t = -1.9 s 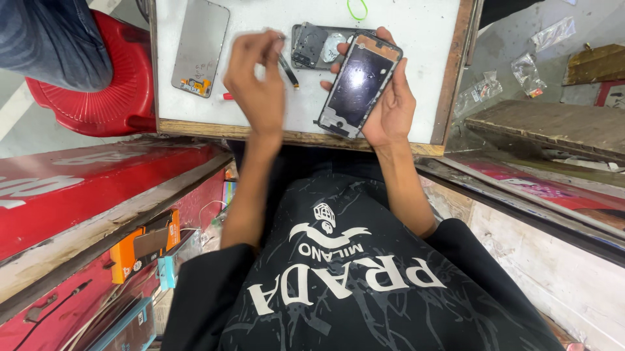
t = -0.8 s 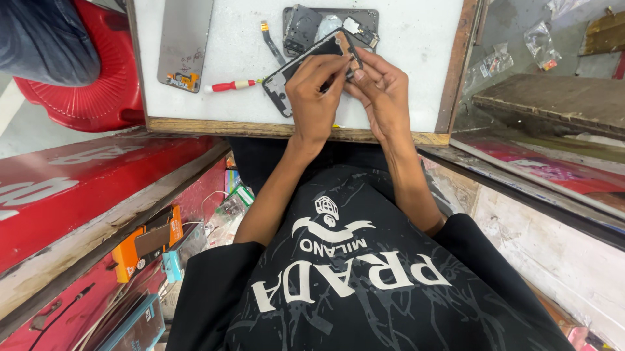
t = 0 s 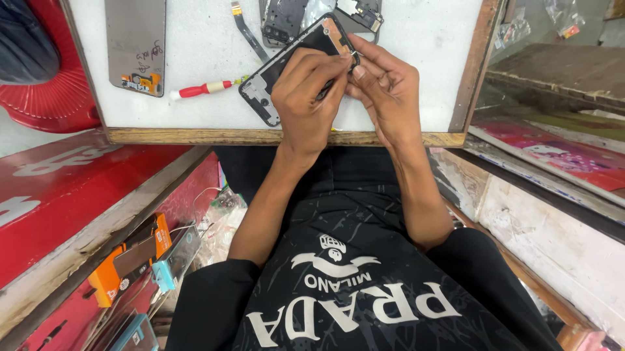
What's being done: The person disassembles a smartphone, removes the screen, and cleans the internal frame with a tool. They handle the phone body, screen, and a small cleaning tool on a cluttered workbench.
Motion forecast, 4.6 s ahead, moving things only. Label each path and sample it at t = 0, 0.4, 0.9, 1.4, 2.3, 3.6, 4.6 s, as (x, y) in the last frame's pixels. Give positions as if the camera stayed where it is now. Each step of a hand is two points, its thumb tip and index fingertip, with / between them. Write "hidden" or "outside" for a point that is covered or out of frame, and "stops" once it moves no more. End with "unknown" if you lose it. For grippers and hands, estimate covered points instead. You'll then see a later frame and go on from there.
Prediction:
black smartphone frame with copper strip: (298, 70) (301, 71) (302, 69) (299, 69) (320, 109) stops
left hand: (348, 68)/(347, 59) (353, 77)/(354, 63) (354, 77)/(357, 67) (340, 69)/(359, 53) (330, 63)/(341, 52) (331, 69)/(341, 60) (335, 69)/(341, 64)
right hand: (356, 68)/(351, 36) (359, 72)/(354, 41) (359, 68)/(352, 36) (356, 70)/(350, 37) (344, 97)/(339, 54) stops

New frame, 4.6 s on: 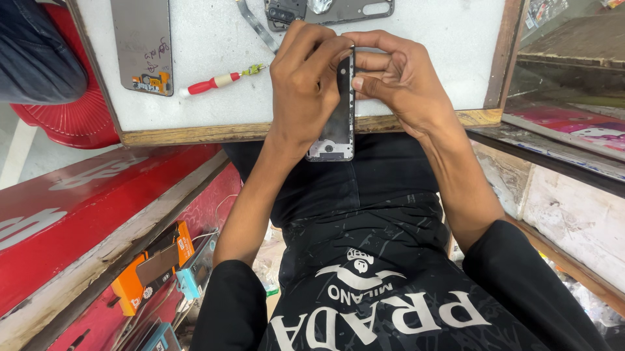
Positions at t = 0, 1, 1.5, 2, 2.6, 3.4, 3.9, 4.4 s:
left hand: (341, 53)/(346, 45) (335, 63)/(347, 51) (332, 76)/(347, 59) (335, 86)/(351, 72) (333, 92)/(350, 77) (333, 117)/(351, 102) (335, 122)/(352, 107) (334, 136)/(352, 117)
right hand: (354, 82)/(344, 40) (355, 82)/(345, 38) (358, 58)/(343, 39) (357, 51)/(346, 41) (357, 49)/(346, 39) (358, 48)/(349, 38) (360, 50)/(352, 44) (361, 50)/(359, 44)

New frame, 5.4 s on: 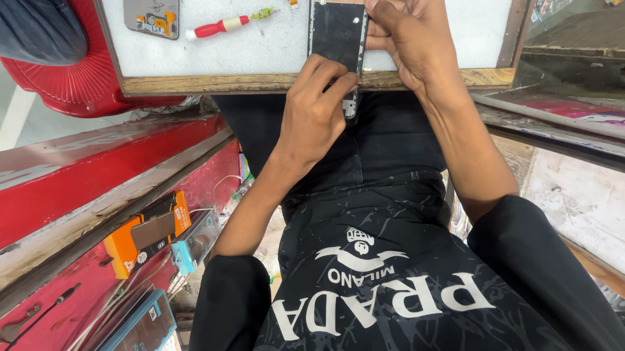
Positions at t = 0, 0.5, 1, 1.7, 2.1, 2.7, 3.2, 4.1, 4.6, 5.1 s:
black smartphone frame with copper strip: (335, 49) (337, 49) (336, 52) (336, 55) (336, 55) (337, 53) (339, 56) (312, 45) (307, 23) (305, 27)
left hand: (339, 92)/(354, 75) (339, 101)/(355, 84) (336, 116)/(353, 101) (335, 117)/(352, 101) (336, 117)/(352, 100) (335, 121)/(353, 108) (336, 128)/(353, 117) (268, 1)/outside outside outside
right hand: outside/(368, 6) (373, 4)/(370, 7) (373, 3)/(372, 4) (370, 3)/(371, 14) (371, 4)/(369, 10) (375, 4)/(372, 7) (374, 4)/(373, 7) (366, 22)/outside (368, 17)/outside (364, 20)/outside

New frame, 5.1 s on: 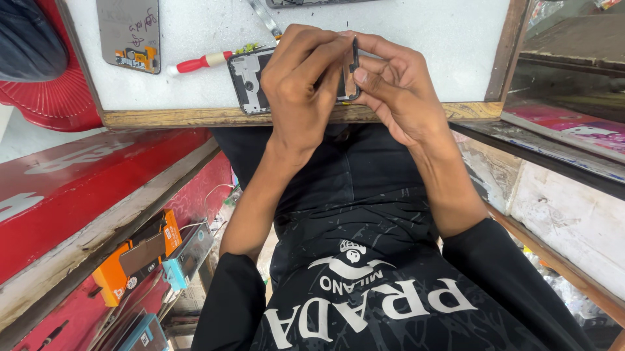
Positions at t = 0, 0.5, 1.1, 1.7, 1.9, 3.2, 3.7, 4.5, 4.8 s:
black smartphone frame with copper strip: (294, 76) (294, 79) (293, 77) (293, 75) (293, 75) (293, 77) (342, 69) (321, 60) (328, 62)
small thin metal scraping tool: hidden hidden hidden hidden hidden (331, 46) (269, 33) (177, 15) (214, 25)
left hand: (346, 50)/(352, 25) (345, 42)/(353, 28) (338, 58)/(350, 35) (343, 54)/(355, 34) (337, 53)/(353, 34) (334, 39)/(339, 23) (172, 4)/(181, 19) outside (247, 33)/(258, 29)
right hand: (351, 72)/(340, 35) (349, 74)/(336, 37) (349, 71)/(339, 33) (352, 73)/(341, 35) (349, 71)/(338, 31) (351, 75)/(339, 42) (405, 52)/(396, 18) (375, 69)/(371, 22) (383, 64)/(375, 42)

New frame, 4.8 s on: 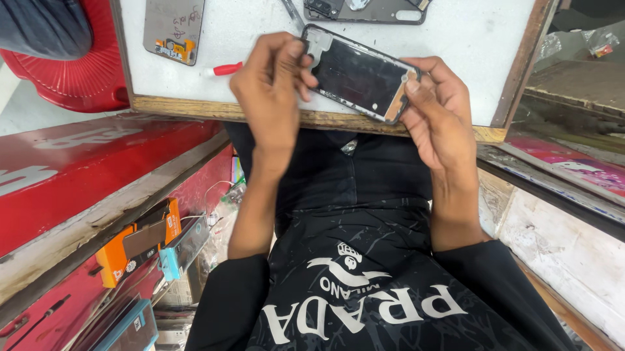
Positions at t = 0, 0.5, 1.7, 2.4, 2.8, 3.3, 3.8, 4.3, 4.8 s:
black smartphone frame with copper strip: (357, 75) (345, 91) (345, 66) (351, 71) (348, 71) (344, 72) (348, 75) stops
small thin metal scraping tool: (261, 28) (314, 50) (308, 38) hidden hidden hidden hidden hidden hidden
left hand: (292, 40)/(300, 37) (321, 50)/(318, 45) (316, 29)/(312, 17) (324, 31)/(321, 18) (324, 33)/(321, 18) (323, 36)/(321, 18) (332, 44)/(330, 24) (333, 41)/(332, 26) (350, 57)/(354, 38)
right hand: (409, 84)/(403, 63) (366, 98)/(368, 66) (338, 107)/(354, 32) (342, 107)/(352, 34) (342, 112)/(352, 37) (348, 126)/(364, 37) (349, 123)/(368, 39) (356, 128)/(374, 45) (355, 123)/(397, 48)

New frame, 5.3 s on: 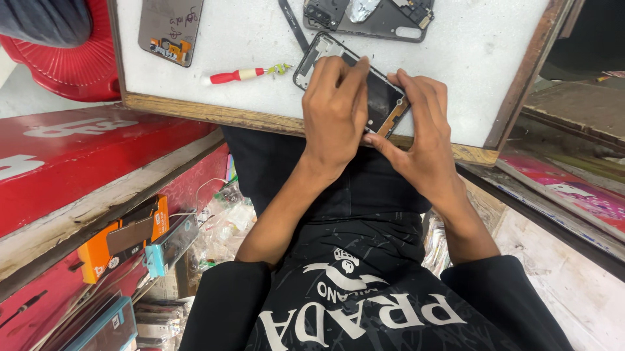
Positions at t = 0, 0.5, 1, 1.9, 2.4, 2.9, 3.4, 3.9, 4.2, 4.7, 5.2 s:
black smartphone frame with copper strip: (352, 87) (351, 86) (352, 86) (351, 85) (349, 83) (346, 82) (343, 77) (343, 78) (344, 79) (354, 82) (394, 63)
small thin metal scraping tool: hidden hidden (337, 80) hidden hidden hidden hidden (369, 100) (363, 88) (353, 65) hidden
left hand: (364, 79)/(367, 57) (362, 81)/(367, 57) (347, 67)/(350, 48) (364, 83)/(366, 55) (375, 91)/(380, 70) (384, 97)/(390, 79) (384, 94)/(390, 75) (383, 94)/(388, 73) (371, 85)/(378, 66) (358, 66)/(360, 58) (365, 31)/(364, 24)
right hand: (363, 141)/(399, 71) (363, 142)/(399, 71) (363, 140)/(412, 72) (367, 142)/(409, 76) (365, 142)/(407, 77) (371, 141)/(419, 71) (374, 136)/(425, 66) (373, 136)/(424, 64) (373, 136)/(422, 66) (371, 136)/(414, 71) (428, 67)/(442, 24)

